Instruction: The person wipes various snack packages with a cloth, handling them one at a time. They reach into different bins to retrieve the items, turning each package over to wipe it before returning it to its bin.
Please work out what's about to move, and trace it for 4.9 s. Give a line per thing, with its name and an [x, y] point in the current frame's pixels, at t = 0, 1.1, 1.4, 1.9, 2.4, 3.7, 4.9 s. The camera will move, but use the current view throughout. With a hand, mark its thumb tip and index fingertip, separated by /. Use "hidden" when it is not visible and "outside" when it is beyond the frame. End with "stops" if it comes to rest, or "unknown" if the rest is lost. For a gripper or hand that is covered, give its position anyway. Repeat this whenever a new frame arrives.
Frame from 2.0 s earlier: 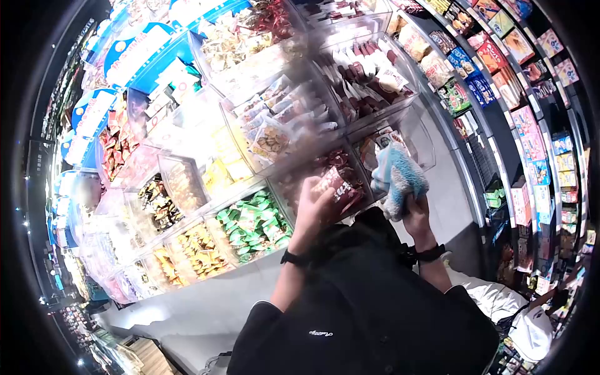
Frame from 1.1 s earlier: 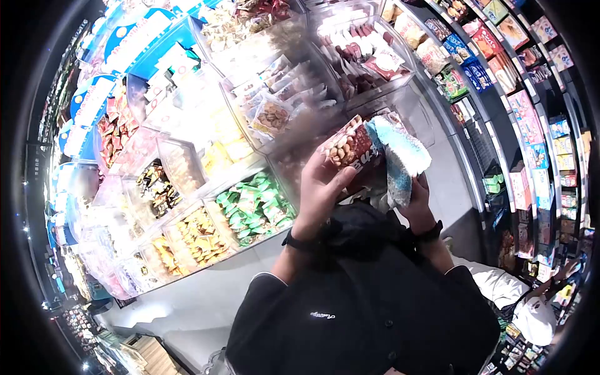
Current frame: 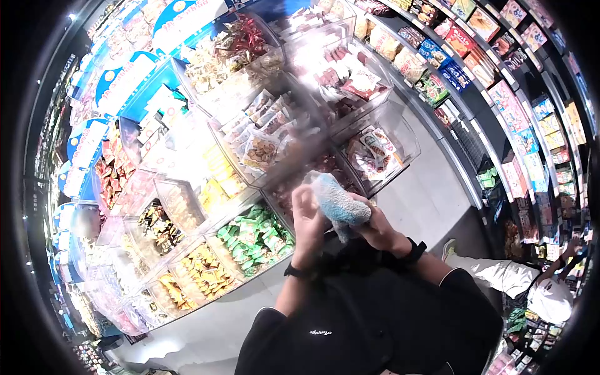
blue and white striped cloth: [337, 202] [387, 195] [415, 186] [385, 185] [336, 206] [232, 257] [251, 247]
green snack packet: hidden hidden hidden hidden [244, 240] [228, 256] [231, 246]
left hand: [328, 203]/[313, 188] [332, 191]/[323, 188] [338, 190]/[339, 191] [283, 243]/[281, 239] [255, 242]/[237, 233] [225, 263]/[239, 246] [236, 251]/[239, 240]
right hand: [349, 223]/[345, 195] [404, 193]/[394, 183] [427, 182]/[414, 180] [403, 180]/[389, 178] [360, 204]/[346, 199] [242, 276]/[232, 253] [261, 267]/[254, 247]

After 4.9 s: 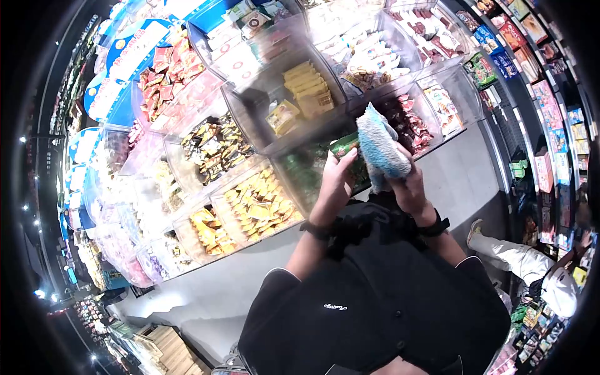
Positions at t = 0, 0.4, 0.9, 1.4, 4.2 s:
blue and white striped cloth: [382, 146] [356, 159] [338, 165] [334, 169] hidden
green snack packet: [347, 148] [334, 148] [317, 147] [312, 154] hidden
left hand: [355, 153]/[357, 143] [332, 143]/[349, 132] [313, 151]/[331, 139] [315, 158]/[319, 143] [234, 224]/[230, 222]
right hand: [386, 173]/[387, 145] [375, 184]/[360, 166] [358, 184]/[342, 165] [361, 185]/[341, 167] unknown

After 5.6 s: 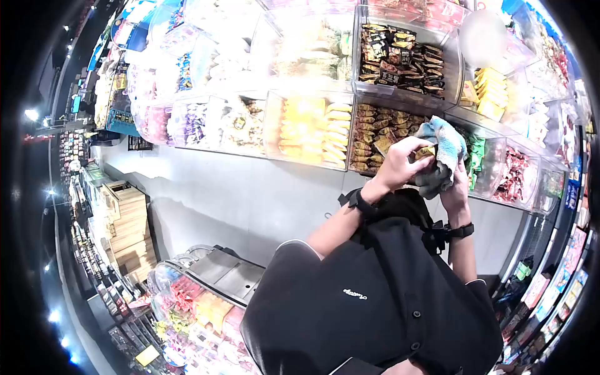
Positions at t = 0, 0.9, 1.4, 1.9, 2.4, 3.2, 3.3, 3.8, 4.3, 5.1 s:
blue and white striped cloth: [442, 153] [449, 178] [426, 171] [379, 169] [273, 138] [285, 132] [289, 132] [291, 137] [289, 120] [352, 156]
yellow snack packet: [424, 153] [407, 161] [379, 150] hidden hidden hidden hidden hidden hidden hidden
orange snack packet: hidden hidden [302, 128] [302, 124] [254, 127] [257, 128] [266, 126] [275, 121] [278, 112] [308, 133]
left hand: [429, 159]/[429, 144] [397, 190]/[404, 170] [303, 154]/[298, 145] [302, 135]/[296, 124] [256, 140]/[271, 136] [246, 133]/[271, 125] [257, 131]/[279, 122] [273, 128]/[285, 114] [272, 122]/[288, 116] [308, 144]/[305, 126]
right hand: [456, 160]/[450, 145] [469, 186]/[461, 173] [453, 184]/[437, 172] [381, 191]/[390, 177] [278, 165]/[283, 144] [284, 148]/[293, 126] [289, 149]/[299, 127] [293, 162]/[294, 142] [291, 149]/[286, 127] [360, 161]/[372, 151]

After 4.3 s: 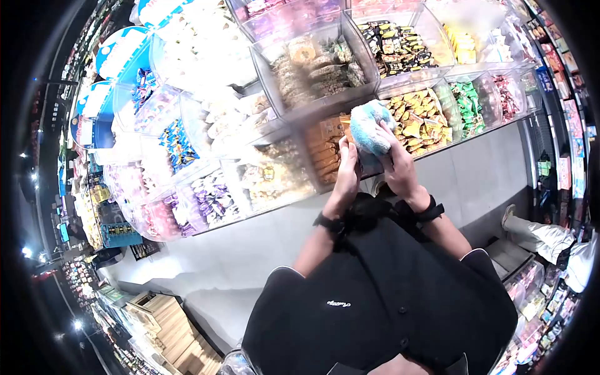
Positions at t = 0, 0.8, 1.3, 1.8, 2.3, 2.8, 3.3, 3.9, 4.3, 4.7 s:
blue and white striped cloth: [371, 129] [417, 143] [415, 143] [410, 139] [353, 149] [381, 152] [408, 138] [378, 141] [368, 144] [393, 136]
orange snack packet: [347, 129] [346, 150] stops
clear peanut bag with black label: hidden [257, 178] [257, 178] [257, 170] [325, 146] [354, 157] [369, 158] [363, 173] [348, 171] [287, 178]
left hand: [348, 141]/[355, 131] [353, 159]/[339, 146] [264, 170]/[253, 169] [265, 176]/[257, 172] [339, 159]/[338, 139] [354, 165]/[351, 139] [357, 167]/[357, 144] [333, 165]/[370, 147] [330, 152]/[360, 141] [269, 171]/[289, 151]
right hand: [383, 157]/[376, 136] [430, 143]/[429, 131] [433, 142]/[431, 131] [428, 144]/[426, 130] [372, 172]/[357, 152] [396, 169]/[393, 151] [419, 153]/[406, 136] [388, 157]/[388, 137] [381, 160]/[380, 139] [417, 139]/[413, 124]

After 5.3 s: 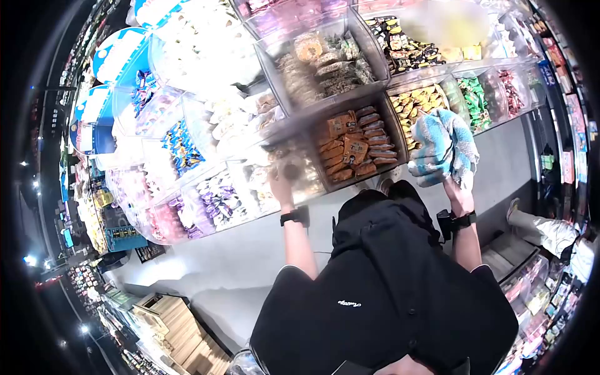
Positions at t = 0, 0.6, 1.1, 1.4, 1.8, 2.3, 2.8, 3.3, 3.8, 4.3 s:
blue and white striped cloth: [443, 149] [464, 163] [476, 179] [471, 167] [435, 131] [458, 136] [491, 116] [519, 113] [518, 109] [509, 100]
clear seed cake packet with green label: [333, 70] [333, 70] [339, 65] [352, 60] [411, 121] [434, 125] [481, 122] [513, 119] [493, 109] [491, 102]
left hand: [281, 168]/[275, 166] [332, 75]/[328, 68] [335, 67]/[326, 57] [349, 72]/[341, 72] [411, 140]/[404, 124] [441, 153]/[438, 127] [490, 129]/[478, 109] [538, 135]/[513, 108] [512, 121]/[506, 114] [508, 113]/[500, 103]
right hand: [443, 162]/[450, 148] [481, 177]/[472, 164] [492, 202]/[484, 185] [487, 185]/[482, 170] [446, 157]/[451, 139] [459, 157]/[473, 143] [507, 125]/[498, 108] [525, 124]/[524, 110] [523, 121]/[524, 107] [513, 110]/[512, 98]

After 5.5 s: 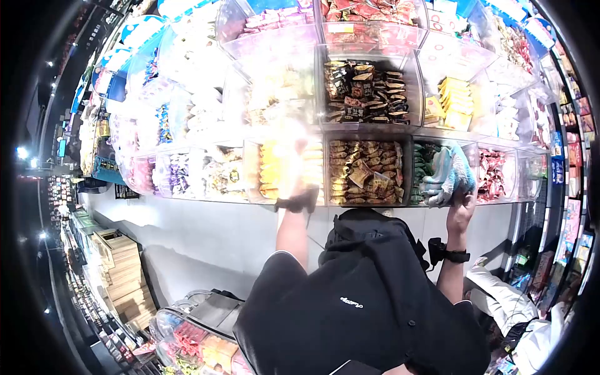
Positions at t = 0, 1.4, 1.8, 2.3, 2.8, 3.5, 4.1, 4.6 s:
blue and white striped cloth: [449, 175] [496, 199] [516, 193] [524, 200] [522, 200] [528, 191] [526, 192] [522, 190]
green snack packet: hidden [437, 168] [437, 168] [458, 169] [511, 180] [528, 197] [518, 197] [513, 193]
left hand: [302, 140]/[303, 131] [428, 187]/[426, 183] [440, 174]/[432, 165] [465, 177]/[457, 166] [519, 203]/[517, 187] [530, 208]/[527, 186] [521, 208]/[519, 189] [515, 206]/[517, 184]
right hand: [458, 189]/[464, 175] [491, 208]/[498, 202] [523, 217]/[520, 199] [534, 209]/[525, 197] [521, 210]/[526, 201] [530, 199]/[531, 188] [529, 202]/[528, 189] [522, 197]/[526, 193]

